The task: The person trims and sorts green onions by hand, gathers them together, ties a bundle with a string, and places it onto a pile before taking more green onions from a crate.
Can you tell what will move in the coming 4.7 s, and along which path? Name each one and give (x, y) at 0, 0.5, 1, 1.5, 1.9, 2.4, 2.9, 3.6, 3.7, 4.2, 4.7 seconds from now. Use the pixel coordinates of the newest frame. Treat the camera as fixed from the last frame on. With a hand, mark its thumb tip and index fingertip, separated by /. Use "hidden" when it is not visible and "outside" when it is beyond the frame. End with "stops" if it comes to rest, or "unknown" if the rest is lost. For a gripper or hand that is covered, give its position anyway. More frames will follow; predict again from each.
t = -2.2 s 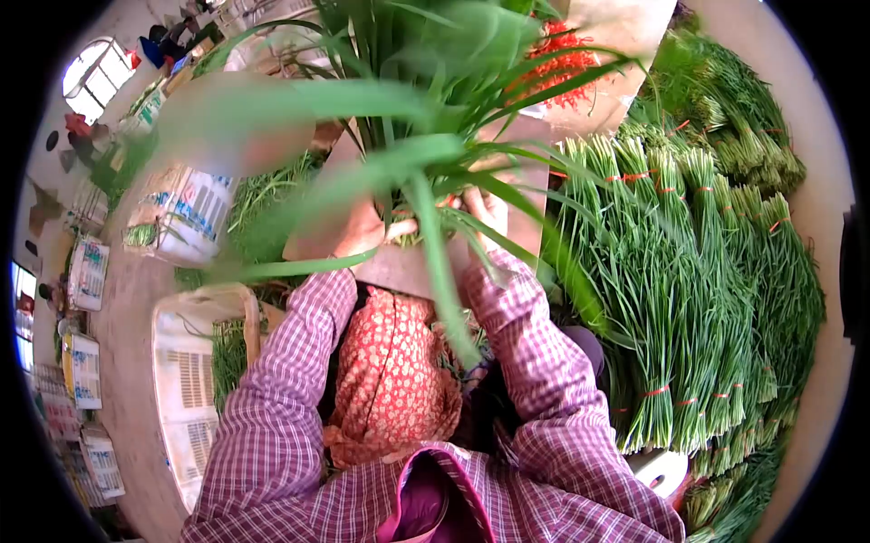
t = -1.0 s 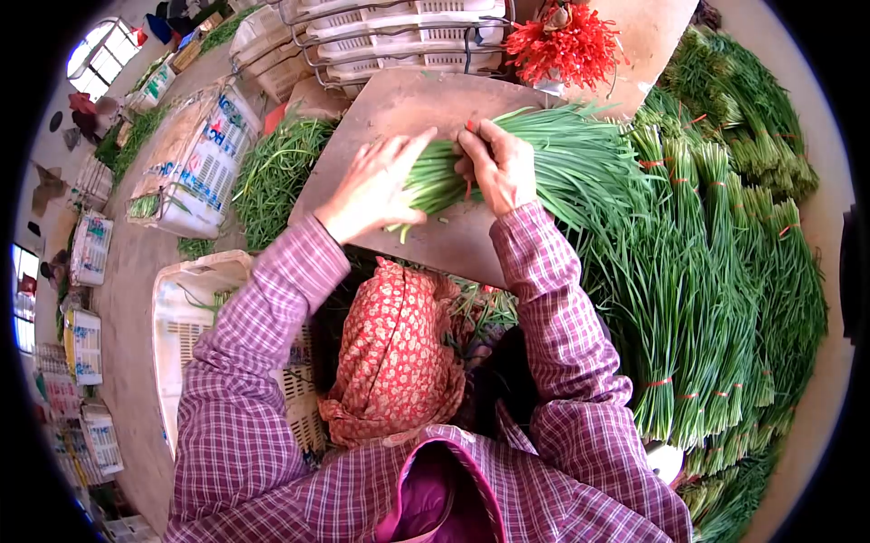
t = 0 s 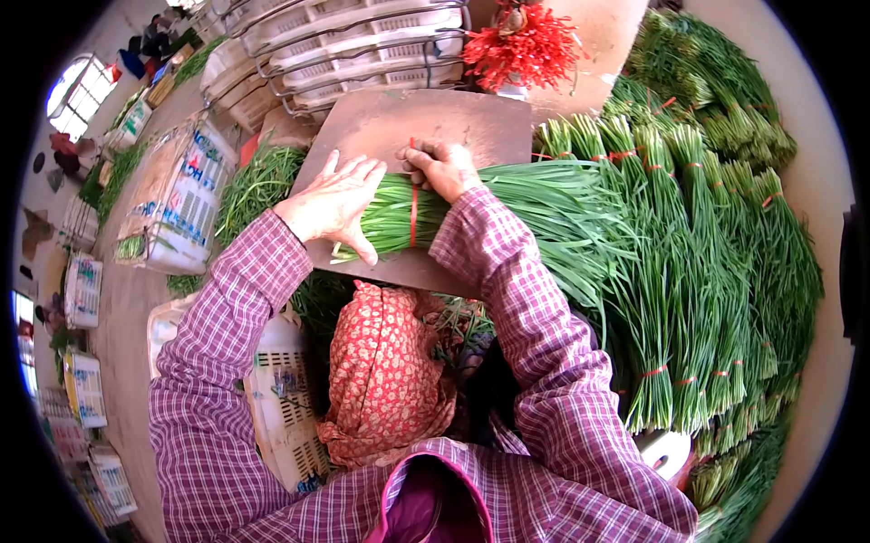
green onion bundle tied with red string: (476, 206) (481, 213) (478, 214) (477, 213) (488, 215) (513, 178) (515, 206) (510, 212) (504, 212) stops
left hand: (361, 259)/(380, 161) (396, 249)/(400, 173) (397, 248)/(401, 173) (399, 253)/(405, 183) (399, 251)/(402, 190) (391, 220)/(389, 168) (421, 245)/(413, 183) (406, 216)/(403, 188) (413, 208)/(413, 181) (419, 234)/(420, 182) (419, 234)/(419, 184)
right hand: (406, 153)/(400, 156) (466, 205)/(470, 192) (466, 216)/(474, 204) (469, 250)/(477, 243) (412, 180)/(425, 178) (400, 154)/(410, 157) (416, 173)/(420, 173) (414, 205)/(412, 200) (413, 222)/(411, 212) (415, 282)/(421, 273) (414, 285)/(421, 280)

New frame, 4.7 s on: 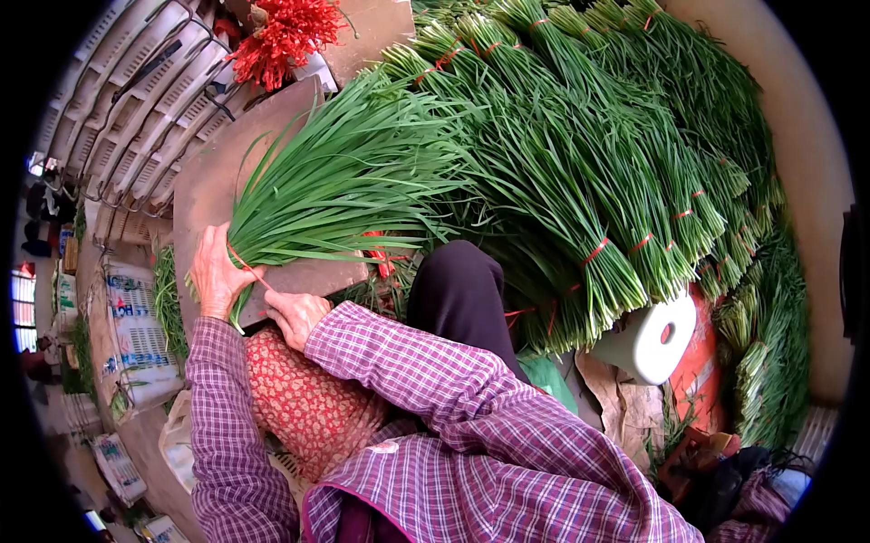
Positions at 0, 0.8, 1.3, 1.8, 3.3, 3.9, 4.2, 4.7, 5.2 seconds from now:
green onion bundle tied with red string: (310, 193) (291, 173) (234, 178) (206, 210) (201, 225) (207, 267) (236, 270) (297, 293) (234, 323)
left hand: (258, 265)/(230, 225) (250, 268)/(212, 201) (201, 308)/(131, 263) (181, 335)/(116, 304) (139, 374)/(69, 281) (191, 354)/(143, 288) (240, 345)/(180, 278) (312, 383)/(229, 302) (194, 379)/(154, 306)
right hand: (270, 314)/(274, 305) (508, 168)/(496, 166) (444, 133)/(427, 119) (390, 177)/(374, 163) (189, 346)/(180, 177) (108, 359)/(125, 321) (130, 379)/(126, 374) (117, 299)/(104, 231) (138, 319)/(117, 143)

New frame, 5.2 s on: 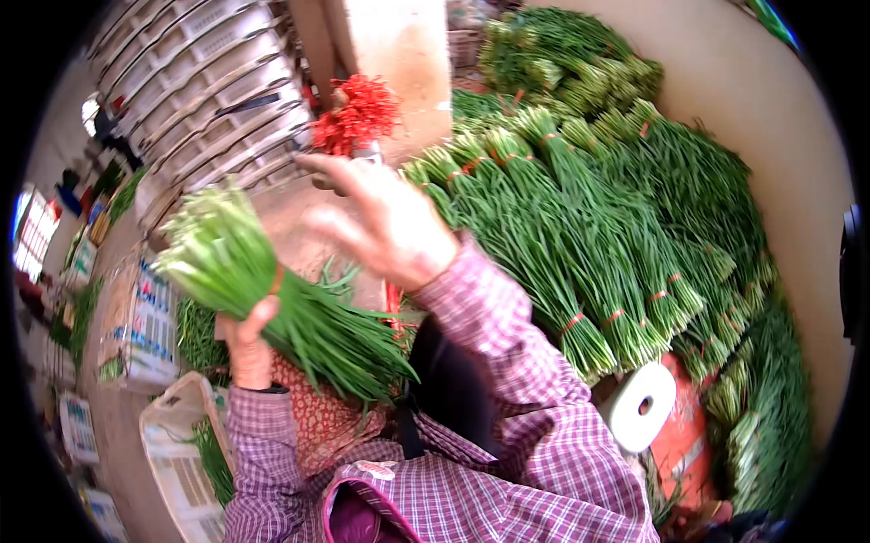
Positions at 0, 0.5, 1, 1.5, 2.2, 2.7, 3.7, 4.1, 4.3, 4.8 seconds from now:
green onion bundle tied with red string: (285, 305) (369, 155) (569, 109) (552, 169) (552, 169) (552, 169) (552, 169) hidden hidden hidden
red tying string: hidden hidden hidden hidden hidden hidden (413, 193) (286, 242) (316, 254) (263, 294)
left hand: (269, 301)/(249, 258) (351, 157)/(349, 115) (324, 275)/(297, 239) (338, 293)/(321, 261) (338, 292)/(322, 267) (340, 289)/(325, 267) (340, 290)/(325, 265) (322, 322)/(306, 301) (220, 435)/(211, 423) outside
right hand: (306, 221)/(317, 153) (437, 224)/(471, 145) (580, 139)/(597, 104) (419, 237)/(421, 237) (391, 244)/(391, 249) (397, 266)/(406, 269) (409, 196)/(409, 198) (281, 232)/(287, 234) (301, 239)/(304, 231) (257, 262)/(257, 252)

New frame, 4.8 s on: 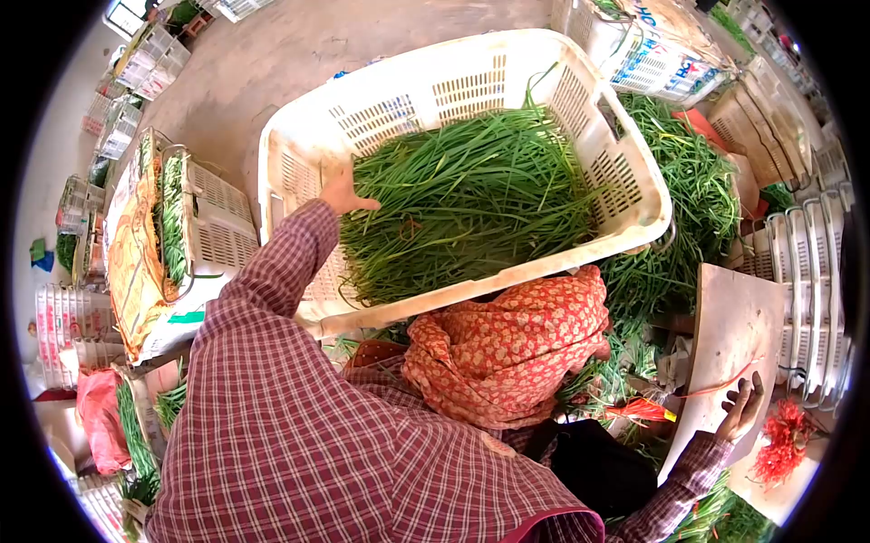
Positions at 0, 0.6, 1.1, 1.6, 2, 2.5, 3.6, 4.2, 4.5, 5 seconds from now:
green onion bunch with tan band: (455, 163) (437, 165) (431, 155) (429, 163) (435, 165) (436, 149) (451, 166) (453, 159) stops
left hand: (375, 202)/(345, 160) (368, 211)/(361, 180) (355, 183)/(355, 168) (351, 206)/(357, 172) (352, 200)/(349, 181) (365, 181)/(354, 165) (363, 165)/(349, 150) (373, 195)/(379, 164) (371, 184)/(370, 179) (396, 205)/(397, 206)
right hand: (750, 384)/(755, 373) (703, 290)/(706, 272) (401, 183)/(408, 179) (417, 215)/(427, 209) (412, 210)/(421, 207) (359, 160)/(370, 186) (420, 159)/(410, 167) (419, 157)/(409, 167) (418, 158)/(408, 166) (422, 146)/(384, 169)

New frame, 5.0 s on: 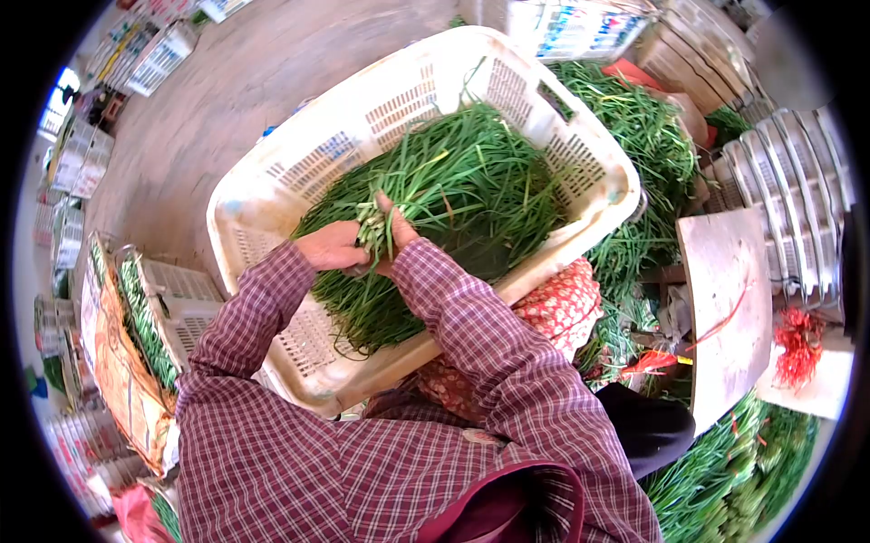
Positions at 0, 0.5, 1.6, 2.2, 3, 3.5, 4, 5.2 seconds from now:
green onion bunch with tan band: (415, 190) (489, 222) (612, 471) (590, 411) (592, 408) (607, 432) (618, 394) (637, 428)
left hand: (369, 256)/(369, 254) (453, 370)/(444, 295) (579, 461)/(576, 426) (568, 426)/(574, 407) (577, 429)/(590, 406) (582, 465)/(595, 446) (601, 436)/(636, 366) (559, 501)/(598, 435)
right hand: (377, 186)/(343, 220) (478, 225)/(447, 251) (655, 513)/(655, 475) (729, 410)/(712, 347) (578, 419)/(558, 395) (647, 418)/(654, 405) (645, 420)/(639, 351) (747, 416)/(734, 411)

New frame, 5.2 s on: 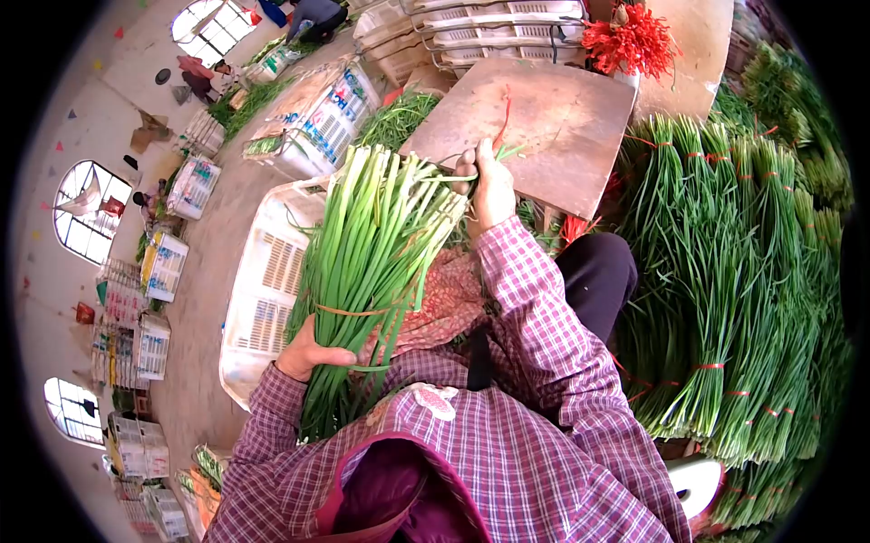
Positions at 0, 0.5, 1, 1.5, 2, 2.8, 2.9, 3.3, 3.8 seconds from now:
green onion bunch with tan band: (364, 271) (347, 286) (343, 300) (339, 302) (355, 298) (355, 313) (355, 313) (357, 306) (349, 308)
left hand: (351, 362)/(361, 303) (325, 361)/(335, 304) (314, 366)/(328, 320) (309, 360)/(315, 310) (325, 330)/(335, 281) (321, 326)/(347, 286) (320, 326)/(347, 286) (324, 331)/(342, 285) (325, 336)/(337, 285)
right hand: (491, 136)/(462, 159) (476, 183)/(498, 168) (448, 173)/(456, 164) (394, 213)/(395, 209) (525, 162)/(527, 162) (382, 249)/(398, 243) (377, 224)/(385, 226) (535, 144)/(527, 157) (399, 266)/(422, 257)

